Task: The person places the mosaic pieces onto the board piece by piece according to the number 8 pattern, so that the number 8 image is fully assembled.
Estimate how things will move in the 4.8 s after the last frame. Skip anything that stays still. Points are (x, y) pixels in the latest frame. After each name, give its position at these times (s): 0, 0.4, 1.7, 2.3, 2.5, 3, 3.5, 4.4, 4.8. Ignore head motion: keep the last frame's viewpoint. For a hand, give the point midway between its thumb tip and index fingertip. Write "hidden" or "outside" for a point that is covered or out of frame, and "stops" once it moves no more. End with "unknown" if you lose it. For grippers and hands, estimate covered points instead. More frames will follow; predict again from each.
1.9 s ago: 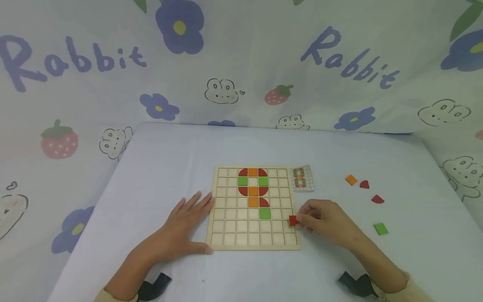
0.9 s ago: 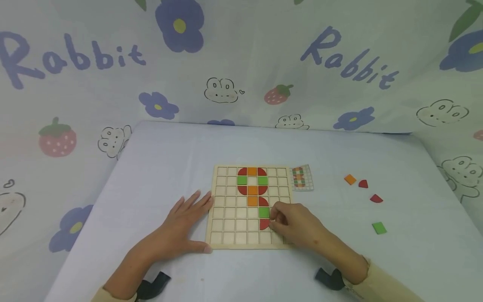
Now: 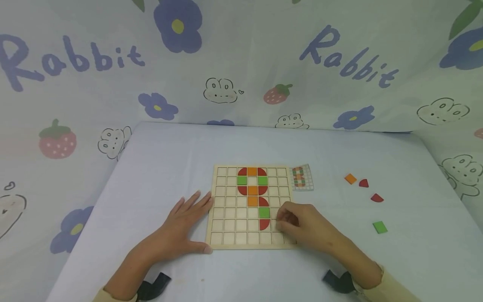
orange square tile: (350, 179) (350, 179) (349, 179) (348, 181) (348, 183) (338, 177) (338, 176) (325, 184) (290, 201)
right hand: (270, 226) (307, 205) (341, 182) (342, 183) (344, 184) (341, 186) (333, 179) (321, 189) (285, 207)

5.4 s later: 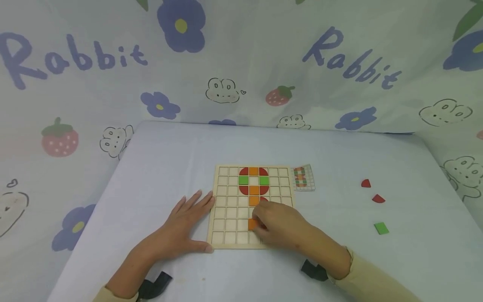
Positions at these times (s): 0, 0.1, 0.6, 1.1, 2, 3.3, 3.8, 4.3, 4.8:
green square tile: (381, 228) (381, 228) (381, 228) (381, 228) (381, 229) (369, 224) stops
right hand: (249, 229) (250, 228) (252, 228) (291, 226) (375, 234) (364, 228) (374, 202) unknown

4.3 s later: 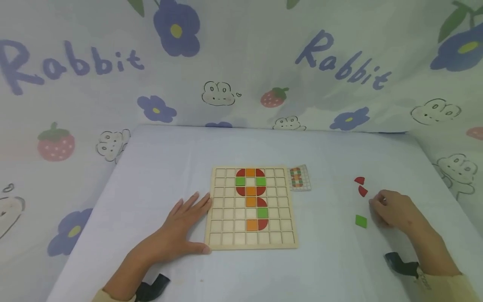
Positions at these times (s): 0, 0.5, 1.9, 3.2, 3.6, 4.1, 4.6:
red quarter-circle tile: (362, 191) (363, 188) (296, 206) (239, 223) stops

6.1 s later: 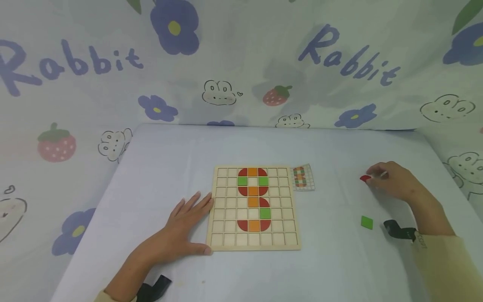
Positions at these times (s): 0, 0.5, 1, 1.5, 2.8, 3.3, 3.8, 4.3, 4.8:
red quarter-circle tile: (365, 178) (367, 180) (368, 182) (352, 184) (241, 201) stops
right hand: (362, 177) (362, 182) (365, 183) (348, 185) (234, 199) (233, 202) (238, 204) (270, 211) (325, 221)

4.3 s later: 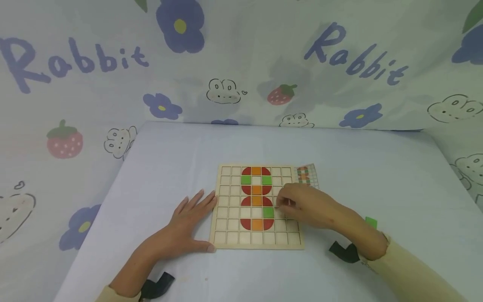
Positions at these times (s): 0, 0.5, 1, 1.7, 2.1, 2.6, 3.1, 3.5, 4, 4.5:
green square tile: (371, 222) (371, 222) (371, 222) (365, 221) (336, 214) (283, 212) (250, 211) (245, 212) stops
right hand: (273, 210) (328, 222) (365, 228) (362, 225) (333, 219) (280, 217) (245, 215) stops

